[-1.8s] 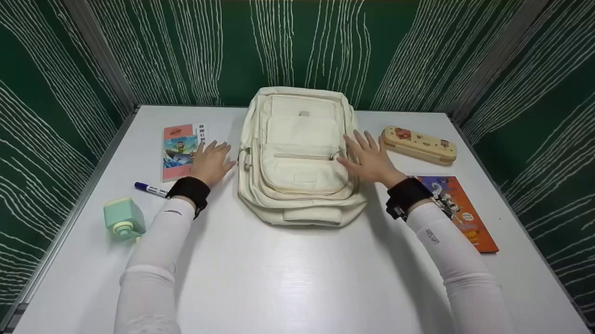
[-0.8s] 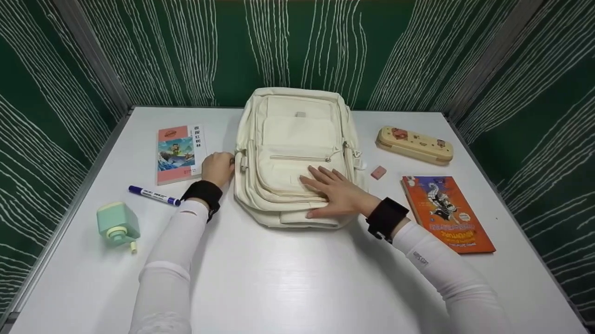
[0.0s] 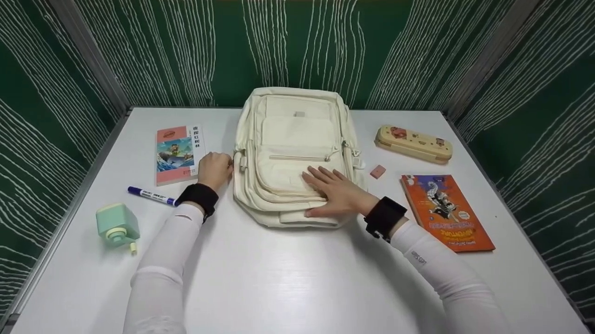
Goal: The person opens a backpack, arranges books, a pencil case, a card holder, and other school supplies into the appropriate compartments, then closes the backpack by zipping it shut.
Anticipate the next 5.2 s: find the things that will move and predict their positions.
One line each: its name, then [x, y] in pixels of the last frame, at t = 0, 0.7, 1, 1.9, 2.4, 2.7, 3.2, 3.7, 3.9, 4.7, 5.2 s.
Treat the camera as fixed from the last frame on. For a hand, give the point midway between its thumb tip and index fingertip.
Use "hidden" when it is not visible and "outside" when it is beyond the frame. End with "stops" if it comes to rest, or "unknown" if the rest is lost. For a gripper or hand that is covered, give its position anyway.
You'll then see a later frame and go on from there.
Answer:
left hand: [242, 165] [237, 179] [237, 183] [239, 192] [236, 200] [238, 205] [247, 212] [255, 214] stops

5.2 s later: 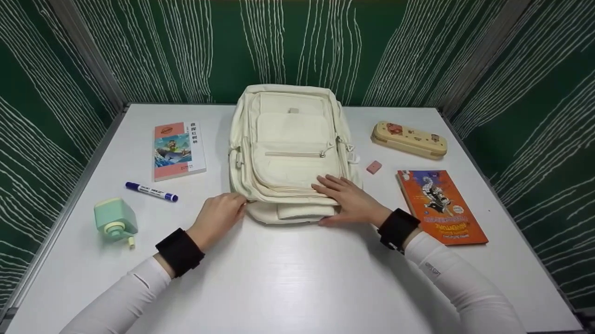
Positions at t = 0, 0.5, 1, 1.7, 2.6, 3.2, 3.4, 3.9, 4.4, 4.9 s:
left hand: [254, 205] [255, 204] [257, 204] [276, 203] [283, 196] [277, 204] [271, 206] [281, 205] [287, 201] [289, 206]

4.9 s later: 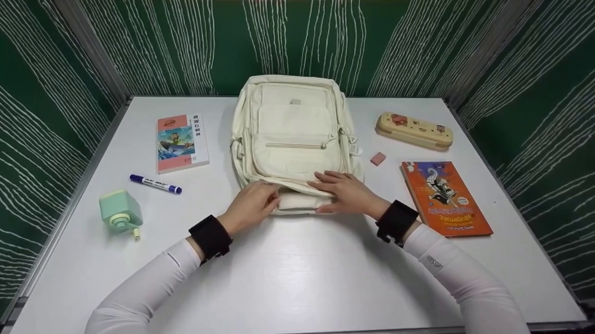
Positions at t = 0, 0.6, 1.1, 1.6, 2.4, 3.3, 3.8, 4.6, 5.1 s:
left hand: [292, 198] [270, 192] [265, 179] [264, 178] [260, 182] [261, 181] [259, 181] [257, 180] [255, 182]
right hand: [325, 196] [318, 196] [285, 203] [276, 204] [289, 200] [302, 199] [315, 199] [354, 194] [374, 189]

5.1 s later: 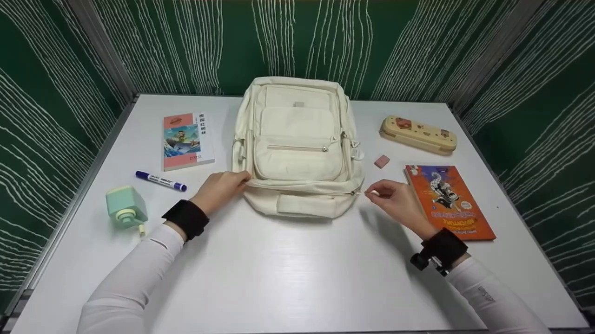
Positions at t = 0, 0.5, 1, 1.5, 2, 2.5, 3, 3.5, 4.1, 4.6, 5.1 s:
left hand: [259, 182] [263, 185] [318, 189] [319, 195] [317, 197] [318, 199] [309, 195] [301, 195] [293, 185] [257, 150] [194, 138]
right hand: [378, 191] [389, 183] [387, 184] [386, 171] [385, 146] [385, 141] [355, 159] [326, 193] [326, 181] [333, 138] [337, 127]

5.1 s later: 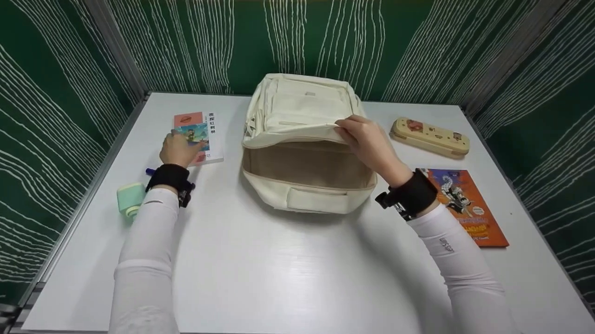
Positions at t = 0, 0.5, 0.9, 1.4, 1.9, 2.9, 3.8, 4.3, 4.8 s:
pink and white book: [197, 136] [196, 136] [197, 135] [196, 135] [199, 139] [201, 142] [234, 197] [286, 192] [310, 170]
left hand: [203, 137] [195, 149] [204, 151] [205, 151] [206, 149] [201, 147] [228, 197] [279, 187] [305, 160]

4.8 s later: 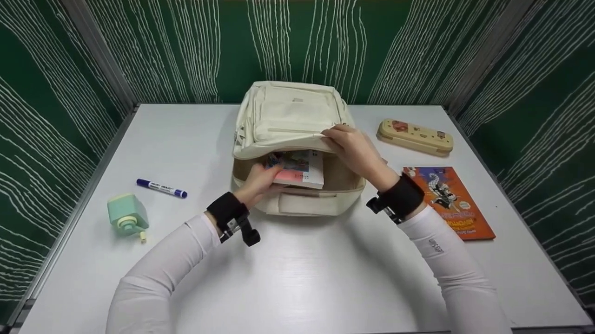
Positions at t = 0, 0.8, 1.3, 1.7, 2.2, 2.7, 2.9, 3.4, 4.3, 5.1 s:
left hand: [295, 163] [303, 145] [301, 142] [303, 156] [296, 168] [291, 153] stops
right hand: [334, 137] [333, 140] [333, 142] [332, 144] [332, 147] [332, 150] [332, 151] [339, 158] [470, 212] [481, 216]

